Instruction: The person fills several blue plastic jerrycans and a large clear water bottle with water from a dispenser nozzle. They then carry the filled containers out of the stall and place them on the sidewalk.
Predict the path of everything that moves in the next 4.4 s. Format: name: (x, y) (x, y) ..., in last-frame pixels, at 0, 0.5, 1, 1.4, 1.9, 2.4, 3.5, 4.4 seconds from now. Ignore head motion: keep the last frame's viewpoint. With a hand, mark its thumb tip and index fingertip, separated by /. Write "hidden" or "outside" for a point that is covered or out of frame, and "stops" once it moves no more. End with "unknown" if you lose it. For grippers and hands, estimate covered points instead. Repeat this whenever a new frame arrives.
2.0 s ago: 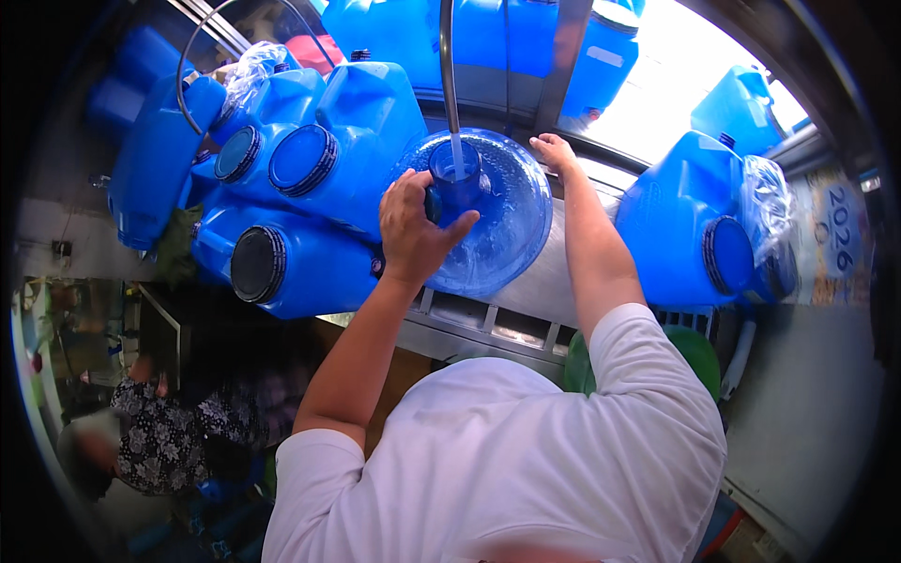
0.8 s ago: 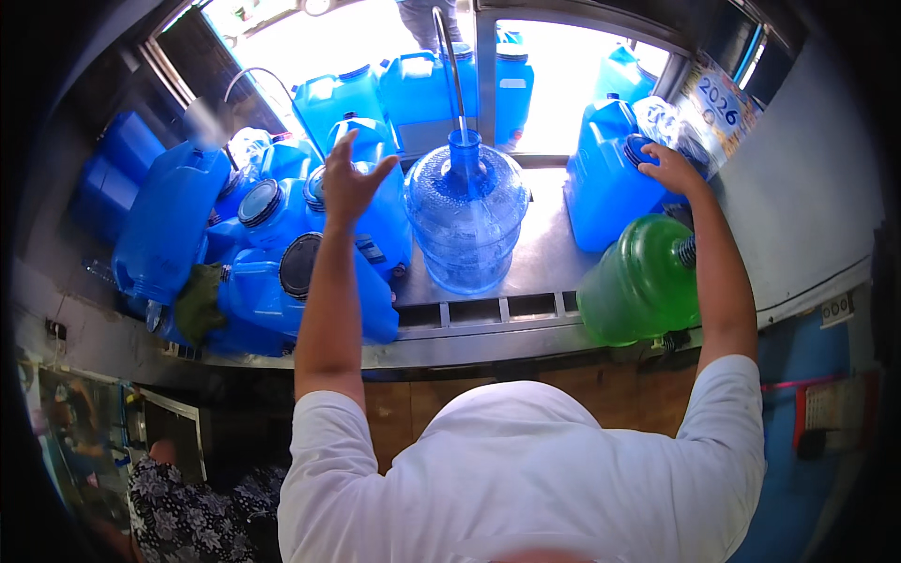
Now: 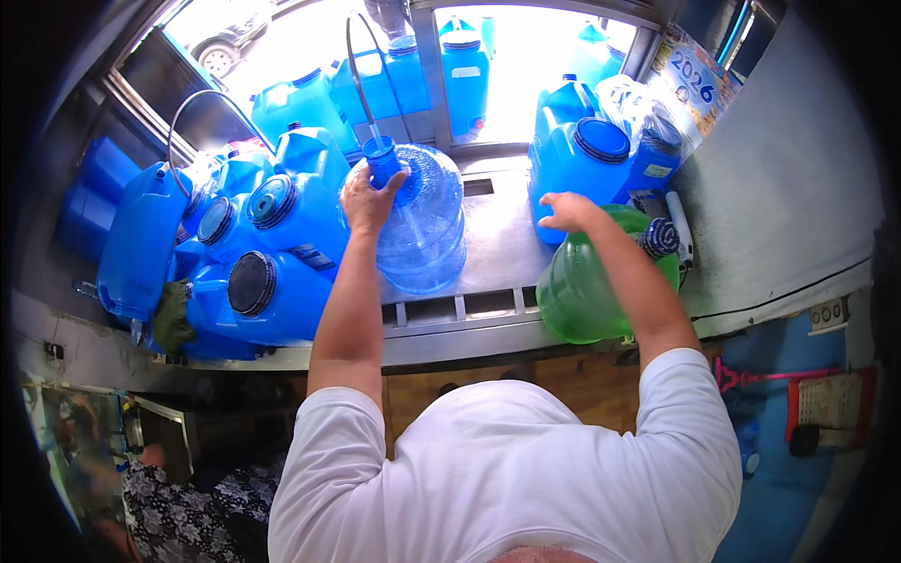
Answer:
left hand: (407, 174)/(381, 167) (406, 176)/(376, 172) (402, 178)/(360, 178) (401, 178)/(362, 178) (401, 179)/(360, 180) (405, 180)/(366, 180) (353, 187)/(347, 163) outside
right hand: (545, 225)/(547, 206) (522, 238)/(516, 212) (513, 250)/(505, 223) (506, 270)/(493, 242) (503, 269)/(491, 243) (507, 263)/(495, 237) (529, 222)/(531, 205) (543, 223)/(548, 208)

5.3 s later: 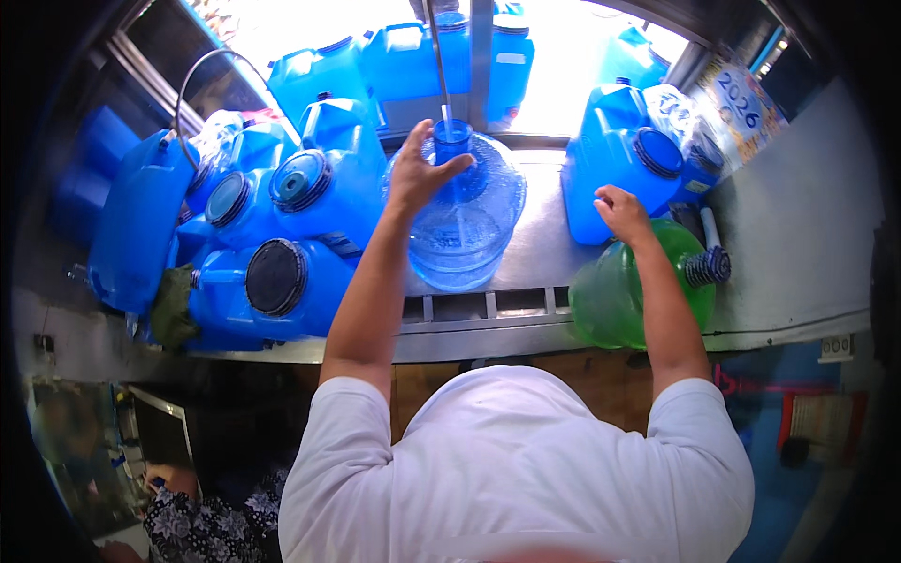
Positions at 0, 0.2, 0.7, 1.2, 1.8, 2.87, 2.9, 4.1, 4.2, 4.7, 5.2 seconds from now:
left hand: (470, 162)/(430, 127) (474, 167)/(448, 148) (473, 169)/(445, 152) (394, 129)/(377, 99) (146, 333)/(161, 300) (154, 331)/(177, 291) (152, 331)/(175, 290) (163, 280)/(159, 262) (173, 284)/(173, 272) (179, 258)/(174, 245) (314, 187)/(295, 177)
right hand: (595, 206)/(598, 194) (595, 220)/(597, 211) (594, 217)/(596, 211) (591, 215)/(593, 204) (590, 218)/(593, 208) (586, 226)/(589, 216) (586, 225)/(589, 215) (588, 220)/(590, 210) stops

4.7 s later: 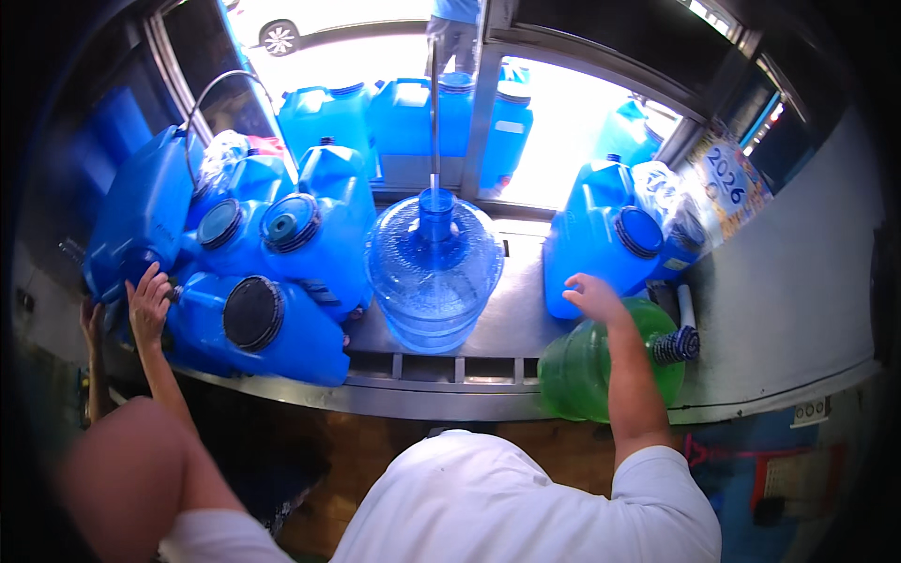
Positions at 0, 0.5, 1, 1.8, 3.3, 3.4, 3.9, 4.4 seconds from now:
small blue bottle cap: (286, 224) (286, 219) (343, 194) (384, 193) (393, 192) (391, 192) (298, 198) (289, 215)
left hand: (165, 270)/(163, 255) (303, 231)/(286, 218) (360, 204)/(330, 169) (398, 194)/(375, 182) (408, 195)/(387, 182) (407, 195)/(386, 184) (319, 205)/(292, 184) (310, 222)/(276, 199)

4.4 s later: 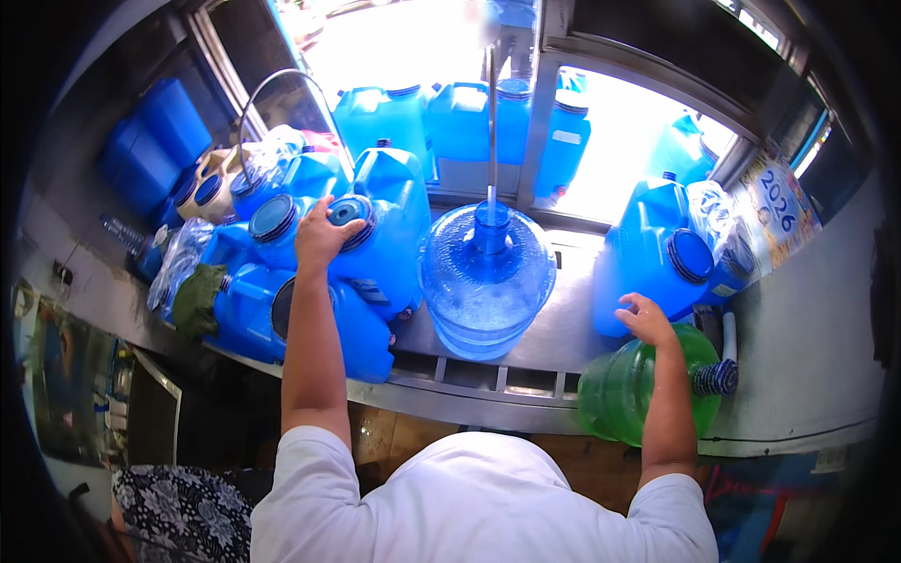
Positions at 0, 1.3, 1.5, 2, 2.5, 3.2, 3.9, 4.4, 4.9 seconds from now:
aluminum-framed glass door: (781, 507) (781, 507) (781, 507) (781, 507) (781, 507) (781, 507) (821, 498) (821, 458) hidden
left hand: (364, 223)/(330, 198) (333, 193)/(308, 194) (326, 193)/(306, 194) (318, 190)/(302, 195) (438, 251)/(407, 204) (668, 421)/(688, 364) (687, 420)/(693, 376) (676, 416)/(680, 374) (667, 418)/(686, 390)
right hand: (618, 314)/(622, 304) (615, 312)/(620, 299) (615, 312)/(619, 300) (615, 312)/(619, 300) (615, 365)/(609, 349) (664, 519)/(668, 512) (718, 442)/(726, 430) (704, 437)/(707, 425) (707, 527)/(717, 520)

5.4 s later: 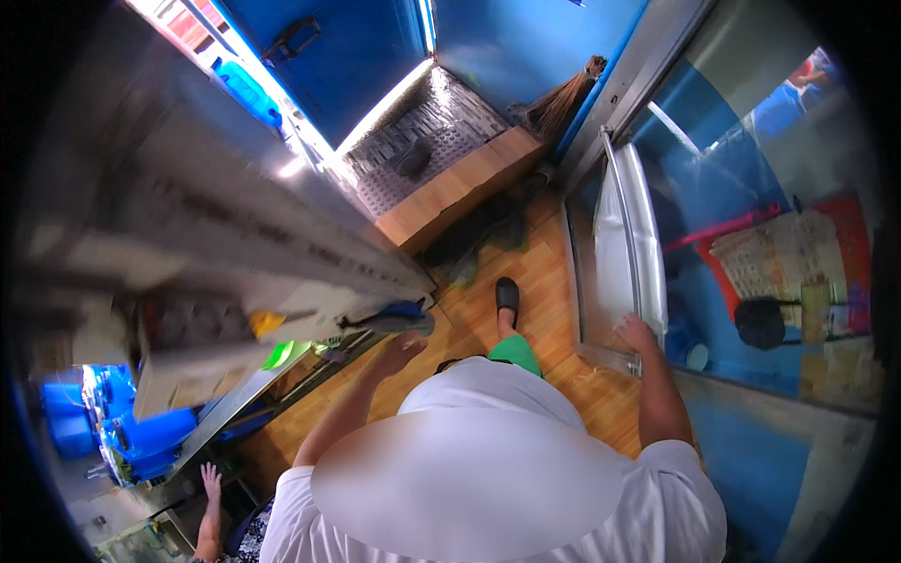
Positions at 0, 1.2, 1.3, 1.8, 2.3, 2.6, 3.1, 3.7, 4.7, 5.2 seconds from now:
aluminum-framed glass door: (739, 253) (715, 164) (715, 163) (714, 171) (716, 181) (722, 199) (709, 180) (678, 131) (702, 111) (548, 17)
blue metal door: (331, 56) (331, 56) (331, 56) (331, 56) (331, 56) (331, 56) (306, 32) (303, 40) hidden (322, 4)
left hand: (422, 346)/(416, 337) (416, 173)/(400, 180) (410, 166)/(394, 173) (386, 136)/(371, 146) (343, 104)/(326, 110) (240, 65)/(226, 73) (179, 33)/(168, 44) (164, 61)/(157, 64) unknown
right hand: (615, 332)/(624, 320) (653, 243)/(661, 248) (653, 244)/(660, 250) (650, 252)/(658, 260) (648, 257)/(658, 262) (642, 261)/(652, 272) (666, 227)/(665, 239) (626, 182)/(625, 190) (622, 169)/(627, 181) (539, 6)/(539, 11)

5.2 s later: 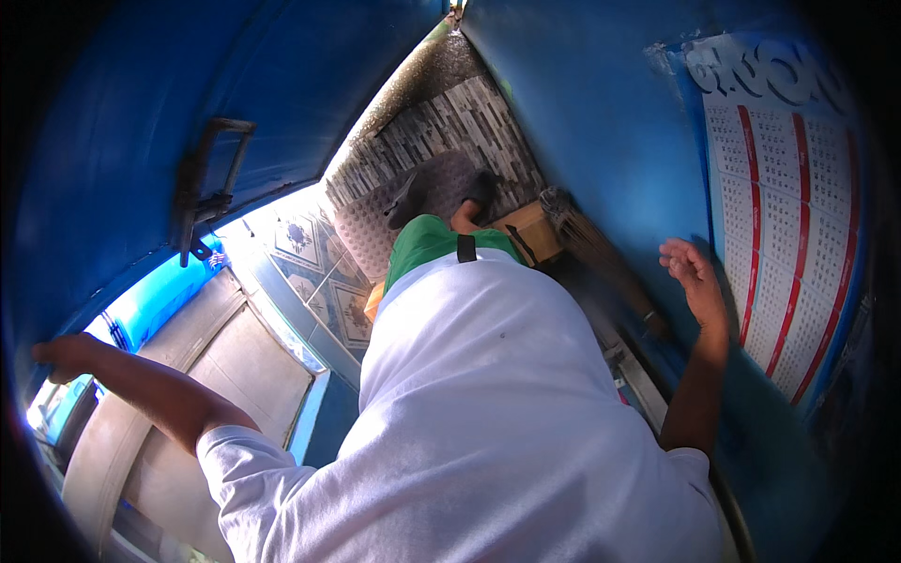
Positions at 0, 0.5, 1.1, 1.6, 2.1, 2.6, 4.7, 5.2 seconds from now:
blue metal door: (204, 127) (203, 142) (208, 141) (212, 136) (209, 138) (175, 162) (659, 147) (654, 143)
left hand: (38, 346)/(51, 352) (62, 388)/(84, 403) (69, 395)/(89, 408) (68, 394)/(89, 408) (67, 372)/(73, 401) (101, 373)/(88, 384) unknown
right hand: (671, 267)/(666, 248) (670, 263)/(663, 238) (667, 264)/(661, 239) (665, 265)/(659, 238) (668, 259)/(661, 236) (662, 235)/(663, 213) (626, 342)/(629, 339) (628, 342)/(629, 338)

